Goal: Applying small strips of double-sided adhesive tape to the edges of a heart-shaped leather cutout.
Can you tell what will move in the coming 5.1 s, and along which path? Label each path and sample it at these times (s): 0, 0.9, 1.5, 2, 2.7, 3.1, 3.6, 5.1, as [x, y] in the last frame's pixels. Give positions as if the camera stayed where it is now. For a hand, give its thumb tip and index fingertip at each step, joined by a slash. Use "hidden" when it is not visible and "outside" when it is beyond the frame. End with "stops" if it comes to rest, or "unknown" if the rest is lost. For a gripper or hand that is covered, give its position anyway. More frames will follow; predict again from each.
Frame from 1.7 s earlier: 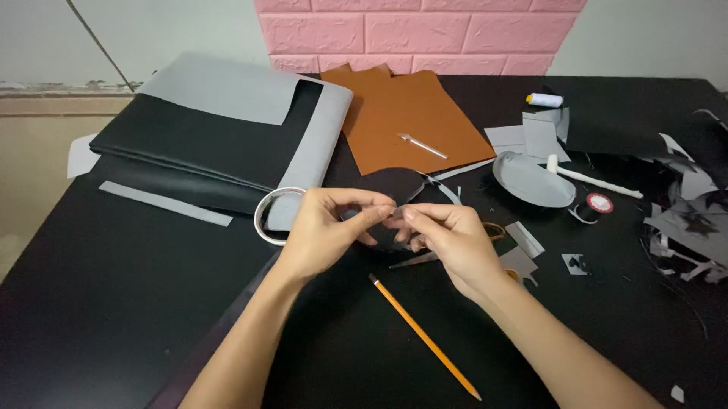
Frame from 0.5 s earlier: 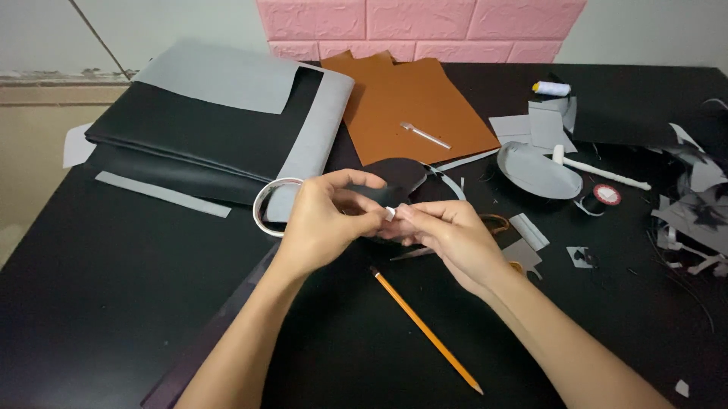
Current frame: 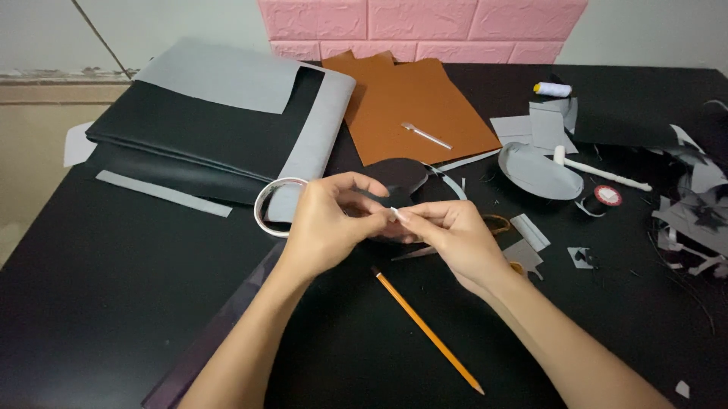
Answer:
small heart-shaped leather cutout: [394, 214] [399, 201] [402, 199] [402, 197] [400, 212] [402, 219] stops
left hand: [391, 225]/[388, 196] [399, 201]/[401, 195] [401, 204]/[400, 192] [395, 200]/[399, 192] [399, 214]/[406, 203] [400, 222]/[406, 206] [402, 224]/[407, 206] [410, 218]/[412, 207]
right hand: [400, 218]/[386, 213] [408, 199]/[389, 198] [408, 197]/[393, 197] [408, 206]/[404, 192] [413, 215]/[404, 207] [412, 219]/[403, 213] [411, 220]/[402, 210] [410, 226]/[408, 214]

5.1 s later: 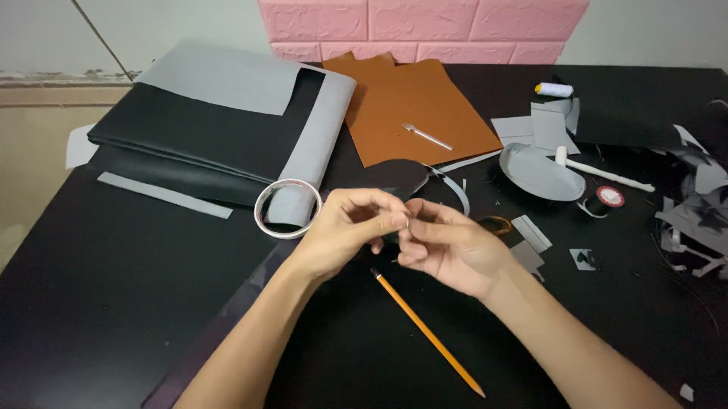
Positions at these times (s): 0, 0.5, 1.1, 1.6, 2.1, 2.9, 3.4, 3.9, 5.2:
small heart-shaped leather cutout: [406, 222] [402, 208] [402, 212] [400, 207] [399, 208] [407, 197] stops
left hand: [410, 219]/[412, 209] [401, 201]/[402, 194] [403, 204]/[402, 196] [399, 201]/[398, 191] [398, 202]/[397, 194] [398, 202]/[402, 197] [401, 208]/[408, 200] [400, 205]/[407, 196] [394, 176]/[400, 170]
right hand: [410, 228]/[409, 216] [414, 211]/[401, 205] [409, 213]/[400, 204] [412, 212]/[401, 204] [409, 213]/[400, 205] [416, 204]/[409, 194] [415, 208]/[405, 200] [415, 208]/[406, 195] [419, 202]/[407, 197]

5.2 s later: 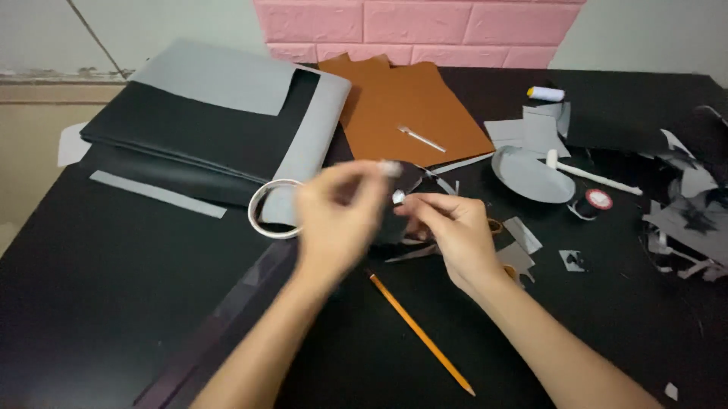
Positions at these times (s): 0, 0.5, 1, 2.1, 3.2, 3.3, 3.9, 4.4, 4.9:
left hand: [388, 177]/[395, 171] [586, 273]/[594, 240] [384, 170]/[391, 178] [390, 192]/[398, 192] [401, 214]/[397, 200] [396, 218]/[391, 193] [410, 213]/[409, 195] [406, 205]/[407, 194] [395, 193]/[403, 193]

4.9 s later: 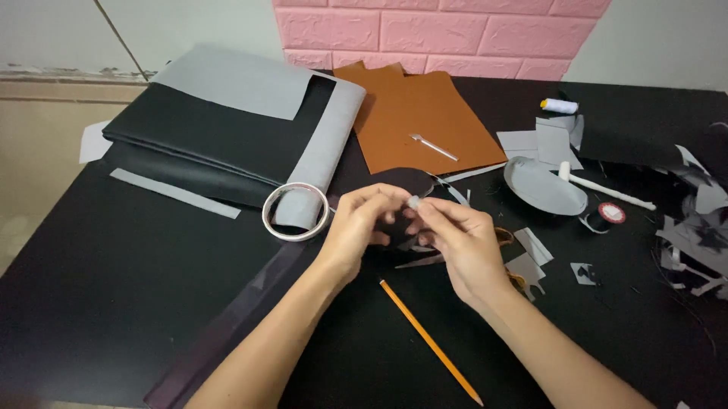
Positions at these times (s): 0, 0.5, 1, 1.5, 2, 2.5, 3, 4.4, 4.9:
small heart-shaped leather cutout: [414, 202] [416, 195] [422, 206] [423, 206] [422, 206] [427, 211] [425, 203] [418, 199] [412, 204]
left hand: [406, 200]/[413, 200] [412, 200]/[412, 197] [415, 210]/[418, 205] [412, 211]/[415, 205] [410, 213]/[416, 207] [421, 222]/[424, 215] [418, 208]/[421, 206] [413, 207]/[414, 206] [407, 206]/[412, 209]
right hand: [420, 205]/[411, 198] [430, 200]/[411, 196] [434, 208]/[424, 202] [435, 208]/[423, 202] [434, 207]/[418, 203] [431, 211]/[416, 210] [449, 196]/[437, 183] [434, 207]/[429, 186] [417, 215]/[410, 197]

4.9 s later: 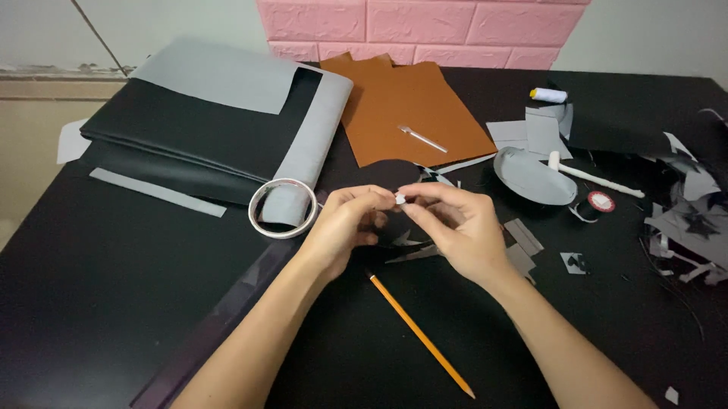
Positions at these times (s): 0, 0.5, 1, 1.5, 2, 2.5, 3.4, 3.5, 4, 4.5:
black leather piece with strap: [387, 177] [387, 177] [387, 177] [389, 204] [388, 181] [390, 184] [382, 197] [381, 196] [378, 183] [378, 184]
left hand: [396, 200]/[401, 202] [401, 194]/[400, 185] [407, 222]/[377, 164] [369, 243]/[392, 169] [357, 191]/[392, 181] [357, 187]/[392, 178] [353, 182]/[382, 183] [350, 180]/[380, 183] stops
right hand: [405, 208]/[398, 190] [420, 192]/[411, 189] [451, 182]/[465, 161] [450, 192]/[456, 165] [455, 181]/[465, 166] [455, 180]/[461, 162] [435, 183]/[432, 185] [429, 193]/[429, 189] [416, 211]/[426, 212] [408, 221]/[416, 213]

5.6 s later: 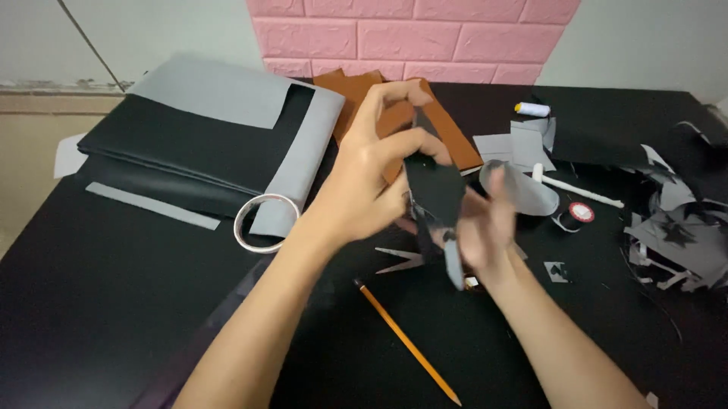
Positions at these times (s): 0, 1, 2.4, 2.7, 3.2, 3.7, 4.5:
black leather piece with strap: [432, 182] [497, 130] [506, 132] [511, 129] [499, 127] [460, 151] [457, 141]
left hand: [414, 167]/[443, 166] [382, 229]/[381, 218] [457, 225]/[459, 233] [429, 205]/[430, 212] [411, 190]/[410, 195] [427, 205]/[425, 201] [390, 188]/[394, 192]
right hand: [485, 177]/[433, 172] [542, 156]/[492, 148] [561, 151]/[500, 139] [561, 158]/[499, 137] [546, 153]/[490, 139] [517, 158]/[470, 148] [535, 147]/[499, 159]

